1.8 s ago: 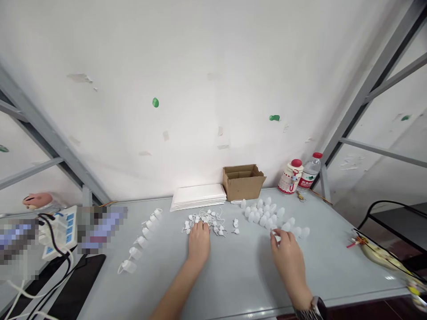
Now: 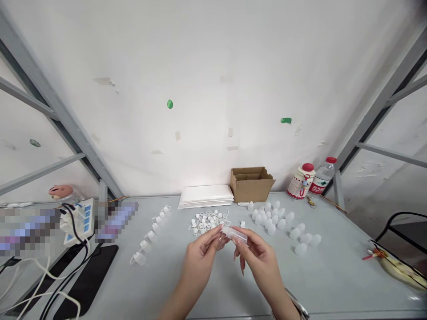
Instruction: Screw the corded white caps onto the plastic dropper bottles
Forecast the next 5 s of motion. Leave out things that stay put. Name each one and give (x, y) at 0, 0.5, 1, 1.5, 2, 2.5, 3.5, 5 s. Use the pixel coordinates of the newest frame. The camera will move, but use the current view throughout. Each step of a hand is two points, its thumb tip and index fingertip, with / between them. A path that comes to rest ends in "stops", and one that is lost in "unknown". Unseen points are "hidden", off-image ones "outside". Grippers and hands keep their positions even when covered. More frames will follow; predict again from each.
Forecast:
translucent plastic dropper bottle: (237, 236) (228, 238) (226, 241) (227, 242) (226, 249) (226, 252) stops
white corded cap: (224, 229) (218, 233) (218, 234) (220, 234) (221, 236) (221, 240) (217, 241) (218, 242)
left hand: (223, 236)/(224, 226) (215, 231)/(219, 228) (215, 233)/(223, 229) (218, 238)/(226, 233) (220, 240)/(230, 233) (220, 243)/(232, 241) (220, 243)/(227, 243) (216, 241)/(227, 241)
right hand: (236, 239)/(231, 230) (229, 246)/(226, 229) (228, 250)/(225, 232) (225, 251)/(223, 235) (228, 246)/(226, 267) (231, 250)/(224, 262) (228, 250)/(225, 266) (229, 250)/(218, 265)

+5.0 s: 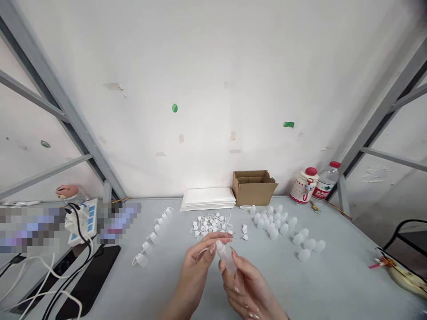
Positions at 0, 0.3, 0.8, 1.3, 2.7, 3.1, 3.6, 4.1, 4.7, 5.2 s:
translucent plastic dropper bottle: (227, 258) (224, 257) (226, 253) (225, 256) (226, 258) (232, 249) (255, 239) (253, 239) (240, 244) (223, 245)
white corded cap: (220, 245) (217, 245) (221, 238) (220, 241) (221, 243) (229, 234) (252, 226) (250, 227) (236, 235) (217, 236)
left hand: (218, 244)/(229, 245) (218, 240)/(223, 245) (211, 233)/(226, 238) (220, 239)/(227, 244) (212, 243)/(227, 240) (210, 232)/(216, 228) (203, 236)/(205, 231) (203, 233)/(204, 230) (208, 225)/(207, 224) (214, 226)/(214, 226)
right hand: (231, 254)/(220, 269) (224, 258)/(217, 262) (230, 249)/(218, 263) (230, 251)/(220, 270) (229, 255)/(224, 273) (239, 248)/(235, 255) (261, 239)/(261, 247) (258, 238)/(255, 246) (243, 243)/(235, 252) (221, 246)/(219, 247)

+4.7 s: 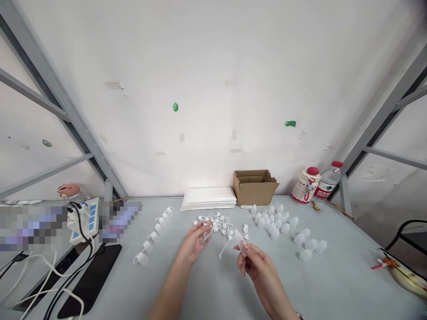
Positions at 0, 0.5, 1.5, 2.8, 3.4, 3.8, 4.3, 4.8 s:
translucent plastic dropper bottle: (241, 244) (224, 244) (223, 244) (226, 243) (223, 244) (225, 242) (238, 241) (230, 262)
white corded cap: (237, 235) (218, 235) (218, 236) (218, 235) (220, 238) (222, 234) (234, 228) (221, 247)
left hand: (209, 225)/(208, 223) (214, 226)/(214, 226) (217, 229)/(219, 228) (216, 231)/(219, 231) (218, 233)/(221, 234) (219, 229)/(222, 227) (217, 225)/(221, 220) (205, 220)/(212, 217)
right hand: (244, 242)/(235, 251) (222, 245)/(220, 246) (220, 247)/(221, 247) (226, 243)/(225, 245) (226, 244)/(223, 256) (229, 240)/(226, 252) (242, 238)/(234, 250) (235, 255)/(228, 272)

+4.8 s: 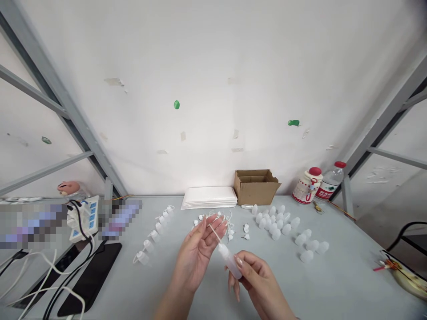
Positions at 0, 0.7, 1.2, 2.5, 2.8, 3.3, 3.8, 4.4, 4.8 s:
translucent plastic dropper bottle: (232, 263) (235, 270) (235, 268) (229, 259) (228, 258) (226, 257) (206, 235) (180, 214) (173, 209)
white corded cap: (222, 248) (225, 255) (225, 254) (224, 252) (222, 251) (220, 245) (206, 232) (180, 212) (174, 206)
left hand: (206, 220)/(213, 217) (215, 235)/(221, 227) (214, 237)/(221, 232) (214, 235)/(223, 229) (216, 237)/(222, 225) (209, 235)/(216, 230) (210, 234)/(209, 230) (184, 216)/(178, 209) (185, 221)/(176, 213)
right hand: (237, 256)/(229, 273) (241, 264)/(238, 279) (240, 262)/(240, 278) (235, 256)/(237, 269) (232, 255)/(233, 268) (232, 251)/(225, 264) (224, 250)/(214, 261) (231, 252)/(224, 264) (232, 255)/(225, 266)

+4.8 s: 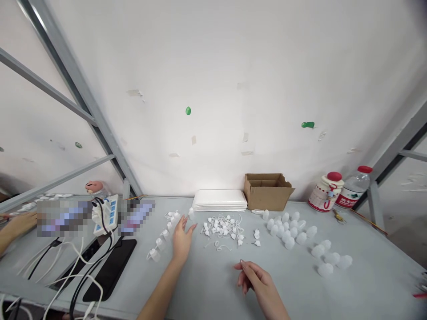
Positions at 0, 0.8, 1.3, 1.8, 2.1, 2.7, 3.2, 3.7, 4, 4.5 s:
translucent plastic dropper bottle: (191, 212) (191, 212) (191, 212) (181, 208) (178, 207) (180, 208) stops
white corded cap: (191, 210) (191, 210) (191, 210) (182, 206) stops
capped plastic dropper bottle: (176, 215) (176, 215) (171, 215) (168, 216) (169, 217) (169, 214) (161, 219) (188, 213) stops
left hand: (194, 223)/(186, 214) (137, 240)/(137, 234) (168, 210)/(166, 213) (173, 213)/(172, 214) (173, 213)/(172, 214) (170, 212)/(169, 210) (165, 225)/(165, 217) (180, 281)/(185, 277) (184, 283)/(190, 280) (210, 269)/(213, 260)
right hand: (241, 260)/(234, 271) (236, 269)/(229, 278) (186, 205)/(188, 204) unknown

